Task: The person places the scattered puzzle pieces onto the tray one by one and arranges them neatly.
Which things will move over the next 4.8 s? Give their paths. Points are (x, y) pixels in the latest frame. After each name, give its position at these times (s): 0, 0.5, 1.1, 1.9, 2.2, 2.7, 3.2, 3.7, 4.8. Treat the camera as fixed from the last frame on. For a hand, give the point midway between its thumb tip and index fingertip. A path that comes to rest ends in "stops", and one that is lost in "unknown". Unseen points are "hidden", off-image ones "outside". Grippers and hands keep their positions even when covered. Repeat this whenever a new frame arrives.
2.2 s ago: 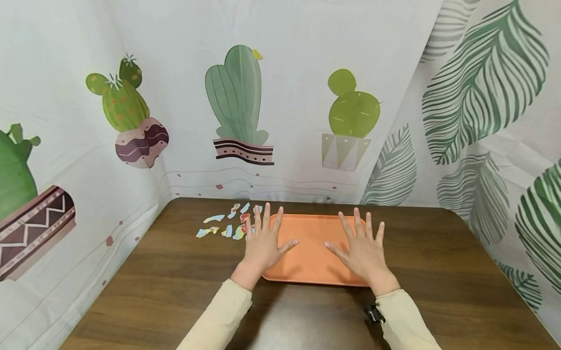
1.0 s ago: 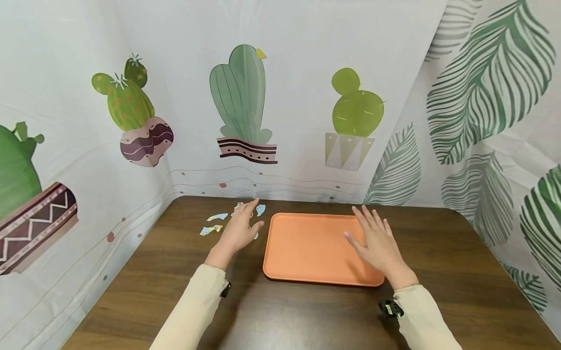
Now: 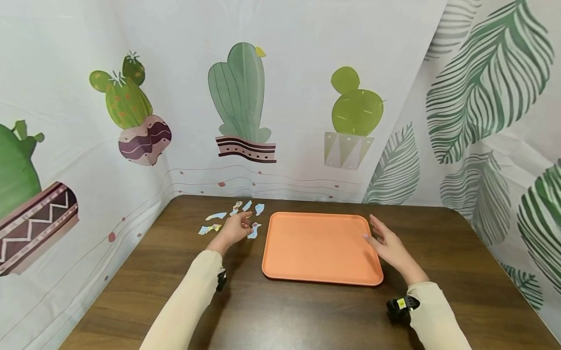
light blue puzzle piece with dark red spot: (254, 231) (254, 231) (255, 229) (256, 229) (256, 227) (256, 228) (259, 222) (274, 212) (328, 208)
left hand: (252, 222) (253, 226) (255, 231) (257, 229) (257, 228) (256, 224) (258, 219) (274, 209) (326, 207)
right hand: (370, 226) (375, 229) (374, 235) (373, 241) stops

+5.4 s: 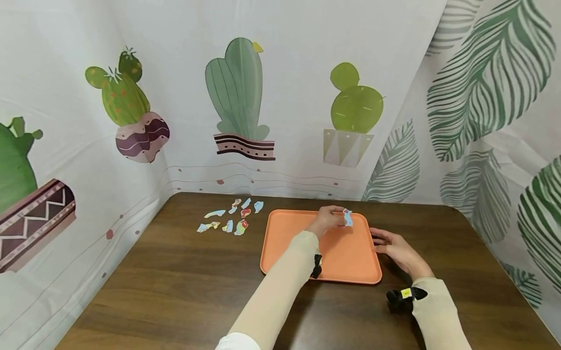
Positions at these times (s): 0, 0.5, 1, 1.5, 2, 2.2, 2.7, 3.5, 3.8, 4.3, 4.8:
left hand: (348, 216) (352, 222) (354, 225) (354, 225) (349, 222) (346, 218) (328, 204) (284, 193) (267, 198) (246, 211) (239, 220)

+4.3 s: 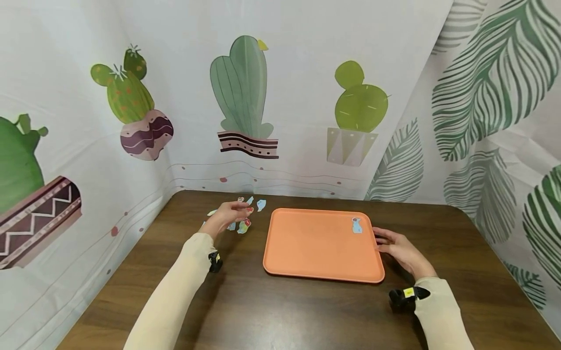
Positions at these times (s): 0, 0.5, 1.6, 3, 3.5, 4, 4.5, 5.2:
green and red puzzle piece: (244, 227) (244, 227) (245, 225) (250, 223) (266, 215) (294, 208) (316, 207) (338, 214)
left hand: (249, 209) (243, 218) (245, 225) (248, 218) (265, 211) (293, 206) (314, 204) (337, 211)

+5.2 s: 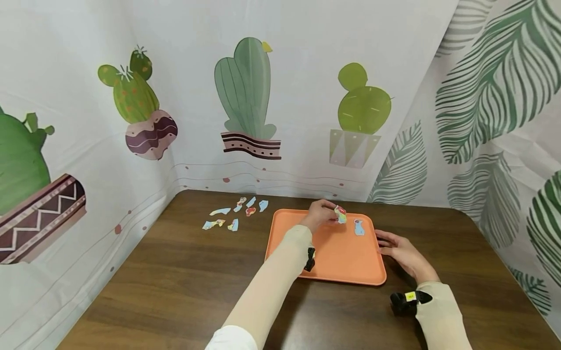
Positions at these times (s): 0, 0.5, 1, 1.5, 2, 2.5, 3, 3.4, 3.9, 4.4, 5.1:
green and red puzzle piece: (340, 215) (344, 222) stops
left hand: (339, 212) (343, 218) (344, 220) (345, 222) (339, 216) (317, 202) (267, 201) (239, 210) (232, 220) (234, 226) (238, 227)

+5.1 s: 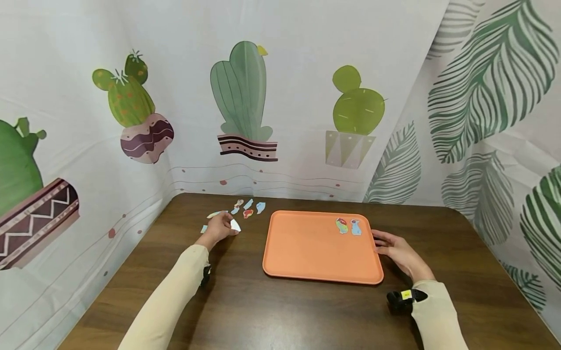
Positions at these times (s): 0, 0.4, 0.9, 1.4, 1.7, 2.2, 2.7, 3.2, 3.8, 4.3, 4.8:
short blue puzzle piece with yellow tab: (235, 225) (234, 223) (249, 215) (278, 207) (294, 206) (316, 209) (326, 220) (330, 223) stops
left hand: (235, 229) (235, 223) (249, 215) (278, 205) (293, 204) (315, 209) (326, 219) (329, 223) (329, 223) (325, 222) (314, 212)

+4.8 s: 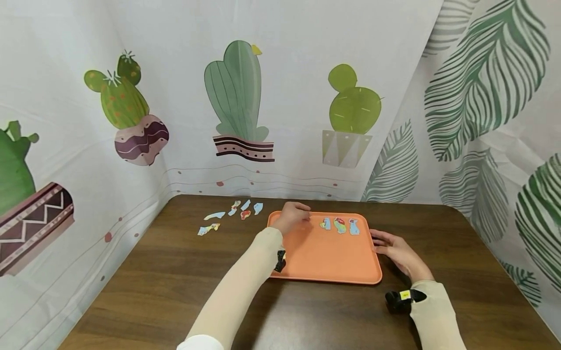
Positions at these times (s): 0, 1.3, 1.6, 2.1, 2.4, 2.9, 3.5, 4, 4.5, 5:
long blue and yellow puzzle piece: (209, 228) (209, 228) (209, 228) (209, 228) (208, 229) (210, 229) (211, 230) (219, 226) (241, 218) (260, 214)
left hand: (312, 212) (226, 207) (211, 213) (201, 223) (203, 228) (205, 230) (207, 233) (215, 226) (238, 214) (260, 210)

